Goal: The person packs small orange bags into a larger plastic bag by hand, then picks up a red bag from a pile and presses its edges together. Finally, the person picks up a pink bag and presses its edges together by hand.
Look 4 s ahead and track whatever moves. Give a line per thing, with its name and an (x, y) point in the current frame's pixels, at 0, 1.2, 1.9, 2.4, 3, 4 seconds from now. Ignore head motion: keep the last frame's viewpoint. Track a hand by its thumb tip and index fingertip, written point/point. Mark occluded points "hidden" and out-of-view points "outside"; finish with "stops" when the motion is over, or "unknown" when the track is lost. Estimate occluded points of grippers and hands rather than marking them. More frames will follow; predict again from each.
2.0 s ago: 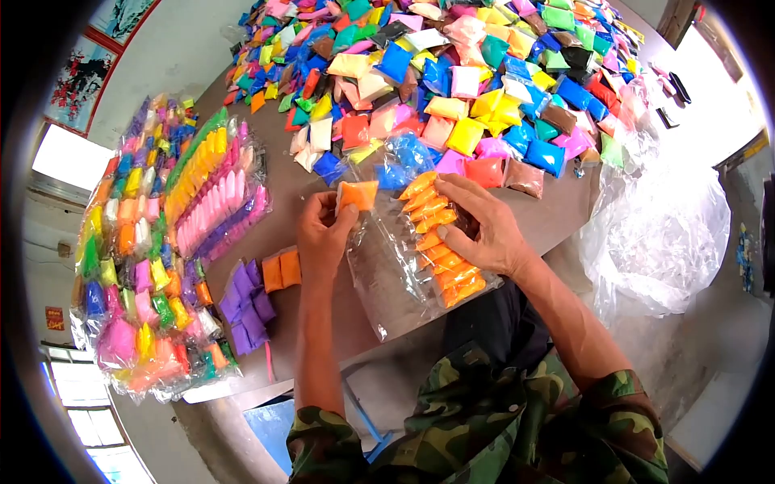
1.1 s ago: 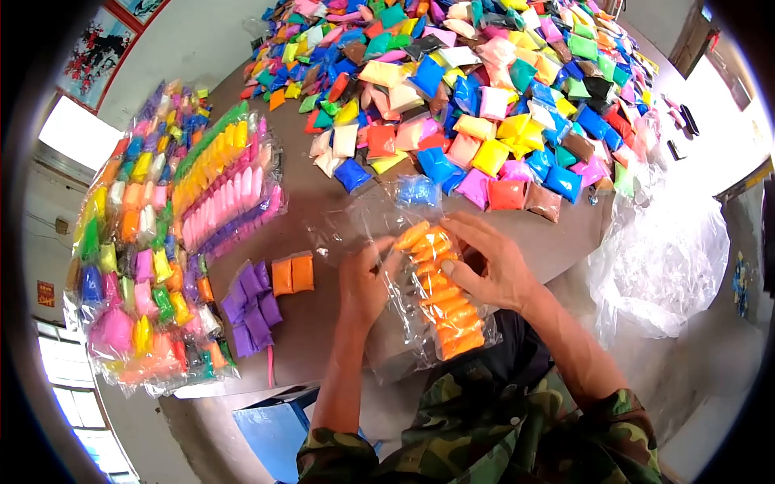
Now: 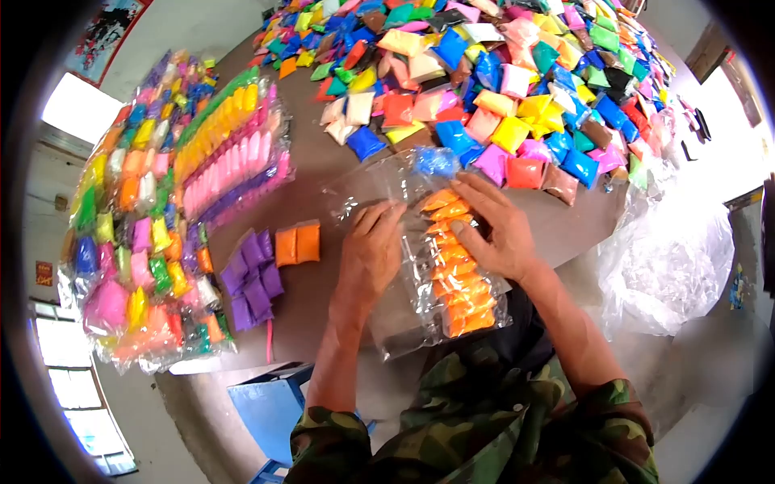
small orange packet: (308, 242) (394, 202) (369, 191) (416, 198) (429, 189) (429, 188)
left hand: (397, 226)/(401, 206) (379, 214)/(374, 199) (354, 205)/(350, 196) (396, 215)/(394, 202) (407, 207)/(411, 188) (404, 219)/(411, 195)
right hand: (458, 225)/(457, 183) (466, 221)/(465, 183) (462, 223)/(460, 191) (465, 221)/(465, 181) (467, 216)/(467, 176) (454, 190)/(456, 179)

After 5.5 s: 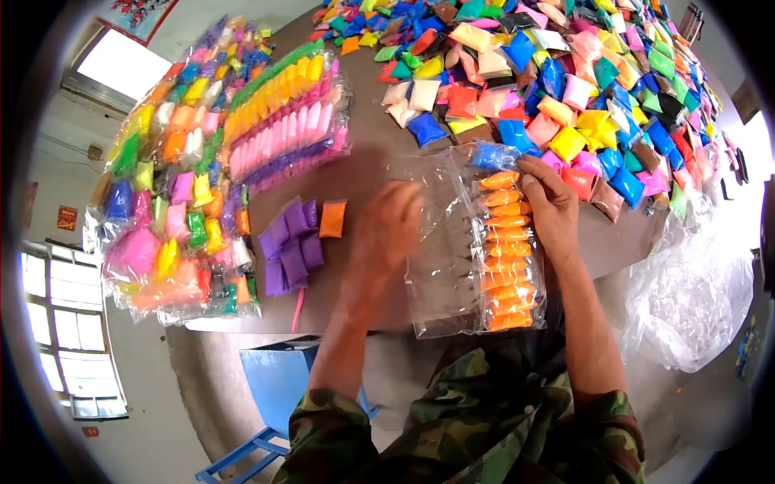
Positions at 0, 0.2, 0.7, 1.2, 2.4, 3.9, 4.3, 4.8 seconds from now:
clear plastic bag of orange packets: (478, 246) (478, 245) (475, 244) (479, 246) (490, 249) (491, 255) (492, 270) (466, 275)
small orange packet: (332, 219) (344, 215) (379, 204) (424, 191) (482, 173) hidden hidden hidden
left hand: (416, 201)/(414, 185) (356, 208)/(345, 198) (340, 216)/(341, 206) (401, 181)/(399, 181) (458, 185)/(458, 173) (476, 172)/(472, 169) (448, 203)/(439, 194) (445, 292)/(438, 280)
right hand: (527, 179)/(521, 166) (527, 181)/(523, 168) (529, 180)/(524, 168) (526, 184)/(520, 167) (514, 192)/(513, 166) (511, 206)/(515, 177) (509, 220)/(520, 195) (519, 236)/(531, 217)

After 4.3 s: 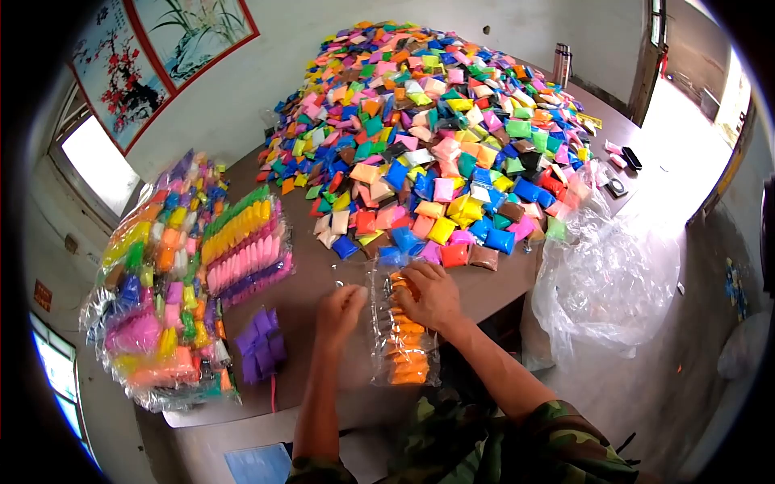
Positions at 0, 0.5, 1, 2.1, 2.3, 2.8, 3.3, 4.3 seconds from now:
clear plastic bag of orange packets: (402, 329) (381, 333) (370, 330) (365, 330) (363, 330) (374, 330) (375, 332) (368, 341)
left hand: (360, 290)/(356, 288) (369, 347)/(364, 342) (344, 320)/(342, 320) (338, 324)/(339, 318) (342, 325)/(338, 318) (360, 328)/(361, 321) (349, 337)/(347, 333) (311, 360)/(310, 358)
right hand: (401, 292)/(406, 273) (410, 299)/(416, 285) (415, 315)/(418, 299) (392, 289)/(385, 283) (392, 290)/(384, 281) (386, 366)/(372, 338) (382, 366)/(373, 338) (331, 360)/(342, 351)

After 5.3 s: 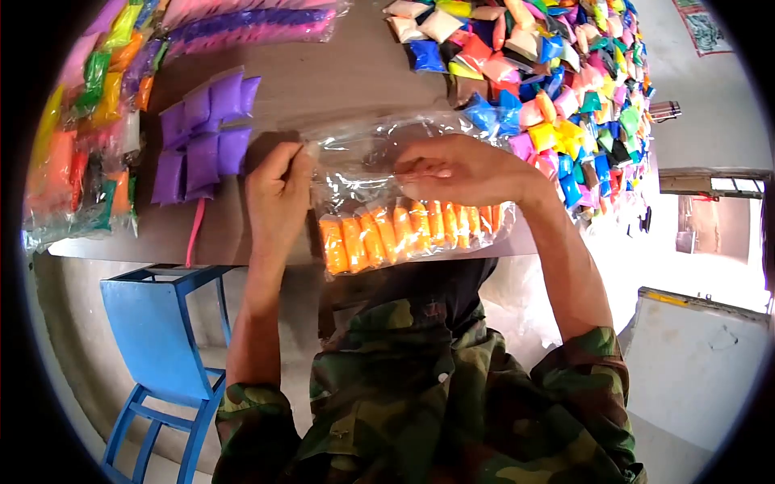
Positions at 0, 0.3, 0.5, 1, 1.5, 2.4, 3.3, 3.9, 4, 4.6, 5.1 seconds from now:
clear plastic bag of orange packets: (409, 208) (412, 209) (411, 211) (415, 212) (415, 184) (413, 188) (418, 191) (423, 193) stops
left hand: (311, 152)/(310, 158) (314, 148)/(316, 158) (315, 147)/(315, 160) (309, 146)/(306, 167) (356, 240)/(329, 179) unknown
right hand: (408, 196)/(399, 171) (449, 208)/(445, 192) (445, 210)/(440, 204) (468, 213)/(459, 195) (465, 171)/(462, 177) (432, 186)/(428, 176) (479, 218)/(478, 193) (498, 206)/(487, 192) (501, 210)/(492, 192) (494, 221)/(492, 214) (498, 220)/(483, 216)

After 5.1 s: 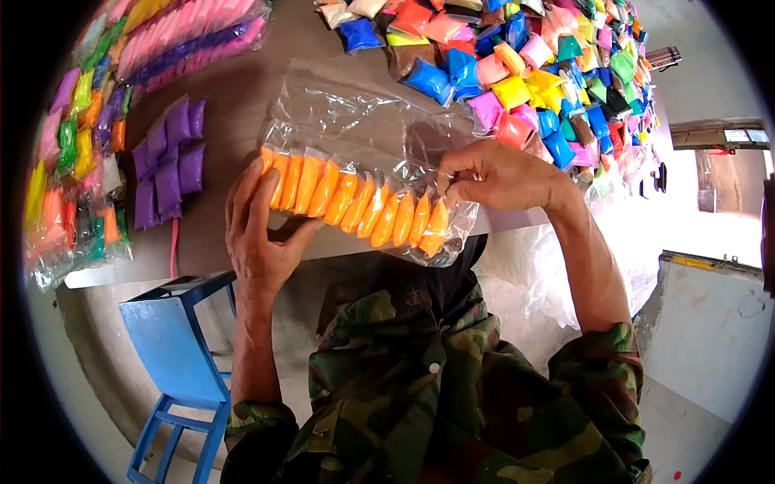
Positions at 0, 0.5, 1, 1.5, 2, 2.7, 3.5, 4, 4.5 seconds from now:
clear plastic bag of orange packets: (363, 181) (362, 184) (365, 183) (371, 188) (384, 184) (369, 186) (366, 188) (365, 193) (378, 199)
left hand: (303, 218)/(277, 171) (304, 218)/(277, 172) (307, 217)/(279, 170) (362, 245)/(357, 182) (372, 230)/(370, 161) (332, 217)/(332, 156) (299, 162)/(298, 150) (324, 211)/(310, 161) (322, 235)/(331, 180)
right hand: (456, 193)/(441, 192) (447, 197)/(434, 199) (450, 193)/(438, 190) (458, 174)/(452, 160) (404, 234)/(413, 188) (398, 234)/(407, 174) (403, 237)/(403, 178) (402, 237)/(403, 178) (421, 242)/(436, 174)

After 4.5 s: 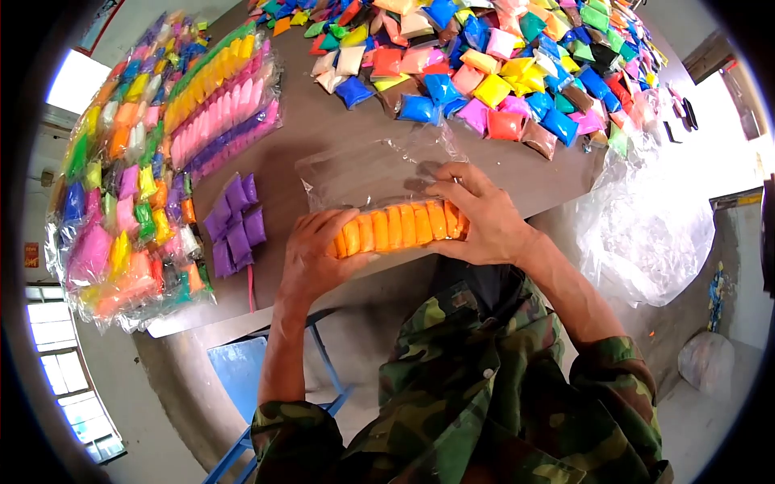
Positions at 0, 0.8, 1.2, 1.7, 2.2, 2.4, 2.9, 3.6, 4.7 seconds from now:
clear plastic bag of orange packets: (394, 218) (398, 205) (396, 202) (395, 199) (392, 196) (390, 198) (380, 204) (379, 203) (396, 171)
left hand: (361, 257)/(354, 212) (363, 235)/(356, 203) (353, 214)/(346, 192) (396, 148)/(390, 140) (344, 106)/(342, 113) (295, 106)/(306, 120) (331, 343)/(324, 329) (323, 306)/(318, 291) (342, 179)/(328, 160)
right hand: (437, 245)/(430, 185) (445, 218)/(442, 173) (442, 218)/(435, 181) (442, 215)/(436, 183) (442, 216)/(437, 182) (444, 212)/(437, 183) (437, 212)/(434, 183) (437, 210)/(437, 183) (461, 150)/(465, 142)

